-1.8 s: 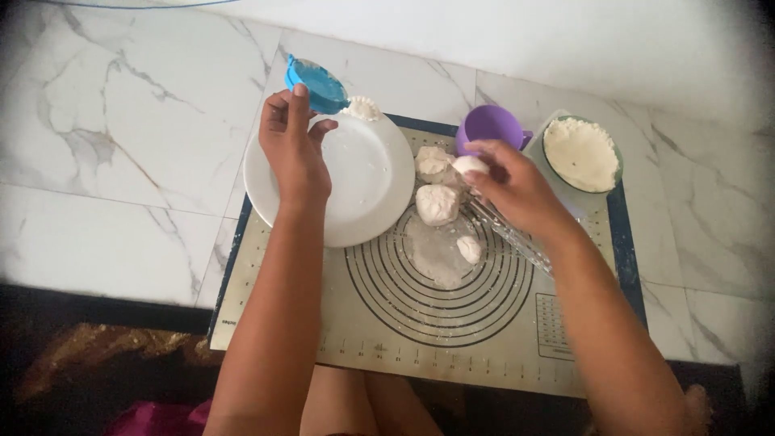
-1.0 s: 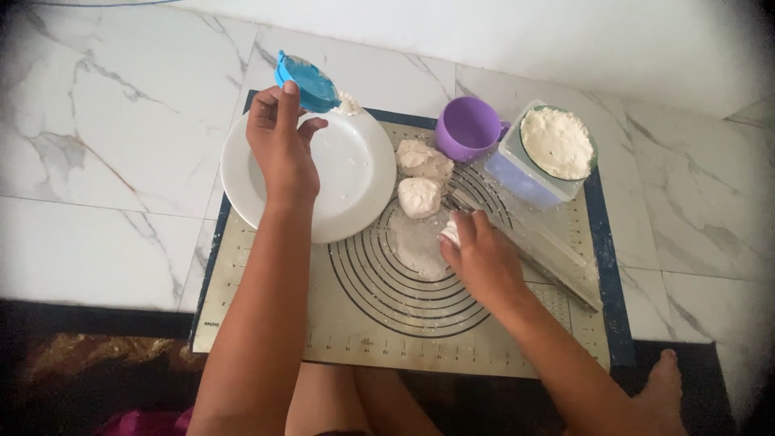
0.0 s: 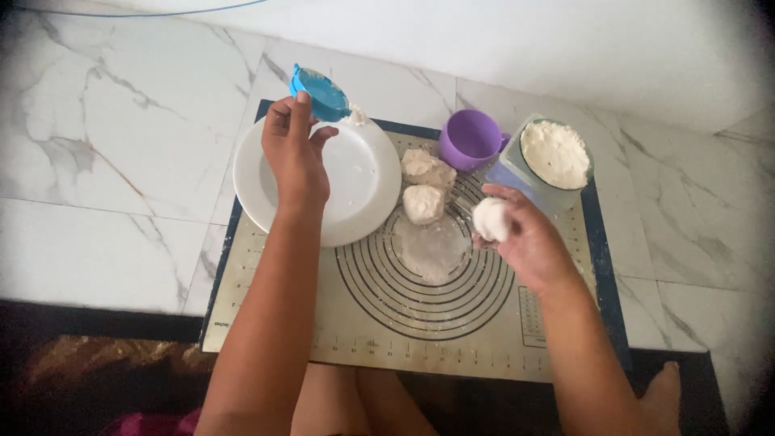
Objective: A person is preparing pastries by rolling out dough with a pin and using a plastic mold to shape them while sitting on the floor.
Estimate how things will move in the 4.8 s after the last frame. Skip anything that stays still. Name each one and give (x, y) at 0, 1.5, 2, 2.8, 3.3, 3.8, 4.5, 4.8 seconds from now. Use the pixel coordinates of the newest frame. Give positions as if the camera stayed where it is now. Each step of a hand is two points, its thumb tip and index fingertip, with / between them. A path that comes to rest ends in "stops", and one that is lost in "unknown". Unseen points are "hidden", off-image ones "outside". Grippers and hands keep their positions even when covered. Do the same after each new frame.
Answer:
blue plastic dumpling mold: (321, 94) (336, 98) (335, 98) (337, 98) stops
oval piece of white dough: (490, 219) (496, 213) (485, 192) (497, 210) (493, 202) (487, 207) (463, 213) (466, 203)
left hand: (300, 89)/(303, 103) (312, 92)/(313, 106) (312, 93)/(313, 104) (315, 92)/(313, 104) (319, 99)/(320, 107) stops
right hand: (500, 197)/(483, 186) (515, 164)/(498, 195) (506, 165)/(488, 166) (506, 170)/(503, 193) (509, 167)/(496, 181) (496, 171)/(484, 193) (464, 224)/(458, 203) (464, 218)/(461, 190)

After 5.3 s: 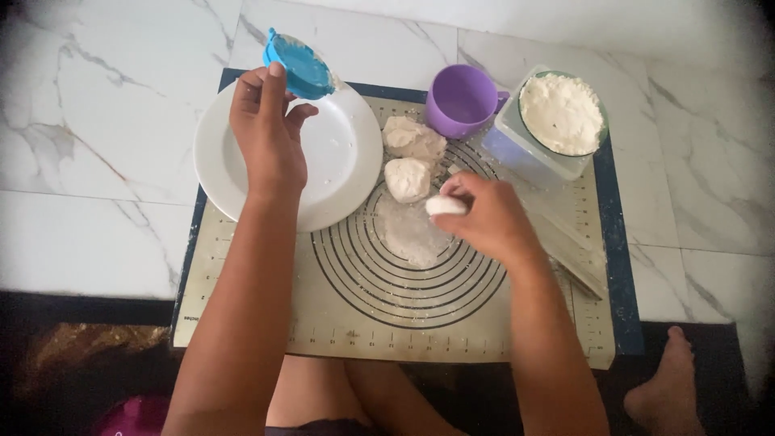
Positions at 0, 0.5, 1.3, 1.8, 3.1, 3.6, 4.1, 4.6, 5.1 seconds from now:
blue plastic dumpling mold: (299, 67) (297, 63) (306, 68) (308, 69) (363, 115) (395, 148) (409, 166) (412, 163) (413, 173)
oval piece of white dough: (446, 206) (463, 199) (488, 172) (502, 174) hidden (448, 229) stops
clear plastic scraper: (563, 226) (563, 226) (563, 226) (563, 226) (563, 226) (521, 166) (534, 198) (538, 179) (482, 174)
left hand: (272, 72)/(280, 78) (269, 69)/(273, 76) (279, 71)/(283, 81) (273, 73)/(280, 85) (322, 95)/(342, 106) (357, 124)/(374, 130) (384, 140)/(400, 146) (393, 130)/(398, 148) (422, 171)/(423, 157)
right hand: (441, 226)/(443, 195) (464, 204)/(469, 167) (525, 141)/(482, 148) (510, 151)/(499, 133) (457, 162)/(458, 197) (517, 189)/(521, 185) (542, 213)/(550, 207) (537, 210)/(549, 207) (471, 187)/(481, 155)

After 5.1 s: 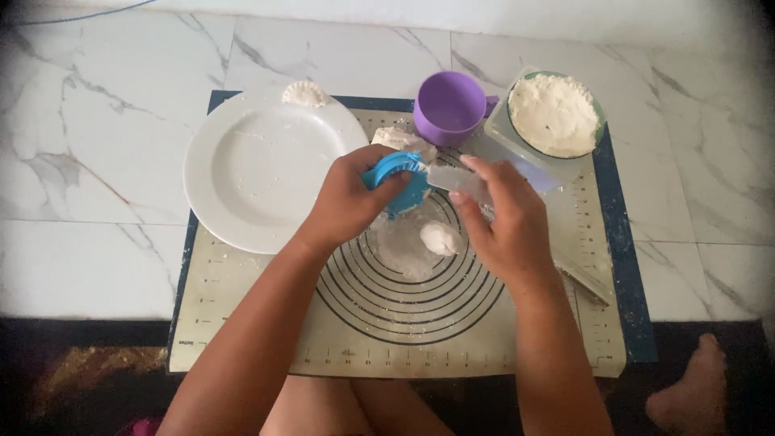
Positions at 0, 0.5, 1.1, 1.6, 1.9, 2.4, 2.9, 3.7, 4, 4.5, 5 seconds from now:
blue plastic dumpling mold: (398, 182) (402, 183) (398, 178) (402, 178) (406, 180) (408, 182) (410, 181) (395, 162) (395, 162) stops
clear plastic scraper: (460, 183) (431, 174) (418, 173) (428, 173) (434, 181) (435, 186) (437, 187) (441, 182) (437, 185) (434, 182) (438, 177)
left hand: (407, 179)/(408, 165) (408, 182)/(407, 163) (406, 183)/(403, 161) (405, 186)/(405, 161) (408, 188)/(410, 165) (408, 188)/(410, 165) (411, 185)/(410, 174) (389, 160)/(381, 153) (391, 162)/(384, 151) (395, 168)/(388, 153) (400, 171)/(393, 158)
right hand: (456, 194)/(465, 160) (442, 187)/(441, 169) (441, 187)/(432, 166) (453, 189)/(446, 169) (449, 192)/(446, 175) (440, 200)/(428, 193) (428, 207)/(416, 207) (440, 196)/(437, 186) (437, 201)/(430, 188) (440, 198)/(435, 186) (444, 191)/(442, 180)

